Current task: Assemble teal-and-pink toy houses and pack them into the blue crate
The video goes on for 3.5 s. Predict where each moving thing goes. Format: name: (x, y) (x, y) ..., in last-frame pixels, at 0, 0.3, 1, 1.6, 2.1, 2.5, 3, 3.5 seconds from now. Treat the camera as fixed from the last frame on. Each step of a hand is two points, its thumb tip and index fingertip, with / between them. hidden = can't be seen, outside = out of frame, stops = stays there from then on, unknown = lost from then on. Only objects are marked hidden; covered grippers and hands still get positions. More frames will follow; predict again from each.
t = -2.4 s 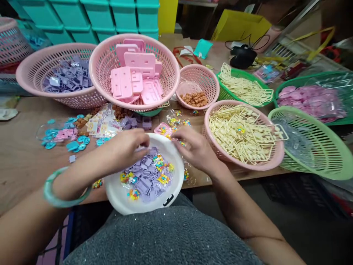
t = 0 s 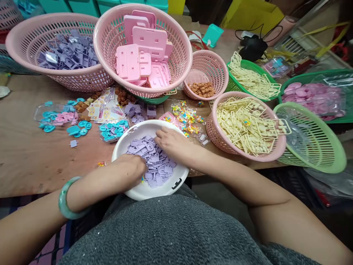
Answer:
white bowl of purple pieces: (150, 160) (150, 160) (150, 160) (150, 160) (150, 160) (150, 160) (155, 148) (140, 154)
small purple plastic panel: hidden hidden hidden hidden hidden (153, 139) (138, 140) (34, 22)
clear packet of colorful bits: hidden hidden (113, 145) (157, 115) hidden hidden hidden hidden
clear packet of colorful bits: (143, 179) (143, 179) (128, 164) (206, 111) hidden hidden hidden hidden
left hand: (139, 176)/(138, 182) (137, 198)/(140, 193) (114, 137)/(114, 137) (165, 115)/(165, 108) (137, 136)/(135, 129) (150, 150)/(152, 134) (139, 147)/(137, 149) (35, 13)/(39, 22)
right hand: (161, 142)/(159, 145) (174, 150)/(174, 153) (136, 167)/(133, 165) (184, 117)/(183, 117) (157, 149)/(147, 147) (160, 141)/(161, 140) (174, 138)/(170, 134) (165, 133)/(157, 130)

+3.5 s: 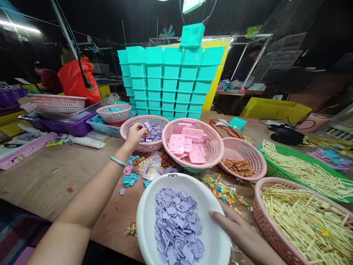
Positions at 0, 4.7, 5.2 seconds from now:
white bowl of purple pieces: (183, 223) (94, 150) (94, 150)

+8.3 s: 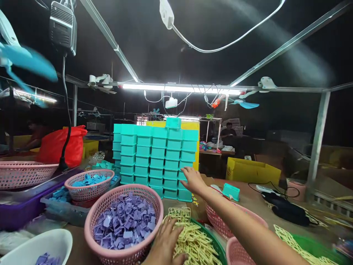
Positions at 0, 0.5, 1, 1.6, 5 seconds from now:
teal toy house shell: (173, 123) (173, 123) (170, 127) (155, 188) (122, 228)
left hand: (180, 264)/(184, 228) (168, 223)/(172, 202) (159, 192)/(156, 174) (152, 180)/(152, 178) unknown
right hand: (182, 180)/(180, 170) (175, 127)/(176, 116) (175, 127)/(173, 126) (176, 137)/(176, 128) (139, 235)/(141, 231)

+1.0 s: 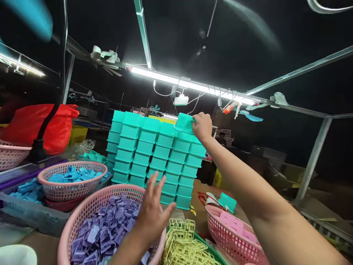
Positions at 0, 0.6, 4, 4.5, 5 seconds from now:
teal toy house shell: (185, 124) (159, 194) (115, 249) stops
left hand: (171, 203)/(167, 179) (158, 184)/(156, 181) unknown
right hand: (193, 124)/(189, 122) (186, 136)/(188, 126) (138, 263)/(141, 255) unknown

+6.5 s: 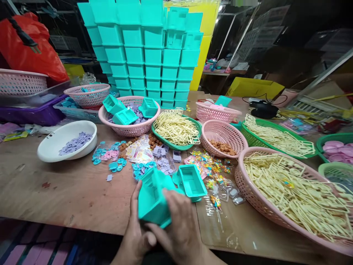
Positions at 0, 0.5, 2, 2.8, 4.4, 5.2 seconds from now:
teal toy house shell: (157, 197) (149, 214) (154, 193) (155, 194) (151, 191) (150, 192)
small purple door piece: hidden hidden (156, 191) (160, 189) (143, 188) (148, 189)
left hand: (146, 222)/(138, 181) (137, 205)/(141, 192) (146, 187)/(146, 182) (150, 187)/(148, 183) (138, 178)/(144, 177) (149, 182)/(148, 176)
right hand: (154, 220)/(166, 191) (151, 230)/(137, 224) (156, 193)/(157, 201) (160, 191)/(160, 199) (142, 144)/(144, 141) (170, 210)/(160, 191)

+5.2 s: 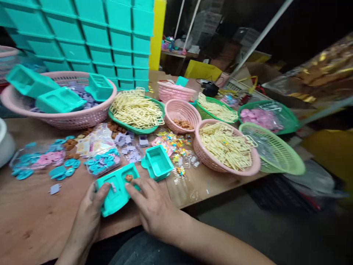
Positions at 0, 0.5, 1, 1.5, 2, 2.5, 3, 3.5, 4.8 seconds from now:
teal toy house shell: (117, 189) (126, 189) (133, 188) (106, 205) (96, 216) (94, 218) (94, 216) (93, 215) (110, 201)
small brown bear figure: (129, 178) (138, 180) (145, 181) (121, 194) (112, 202) (112, 202) (109, 202) (107, 197) (121, 188)
clear plastic cover: hidden hidden (190, 163) (138, 183) (121, 191) (122, 191) (123, 192) (108, 203) (122, 192)
small purple door piece: (114, 188) (120, 186) (127, 185) (100, 204) (92, 215) (98, 213) (90, 213) (90, 214) (102, 201)
right hand: (140, 201)/(127, 186) (171, 188)/(164, 177) (192, 164)/(187, 160) (136, 180)/(130, 174) (121, 183)/(115, 185) (122, 188)/(109, 190) (126, 179)/(116, 172) (98, 200)/(103, 180) (119, 138)/(114, 141)

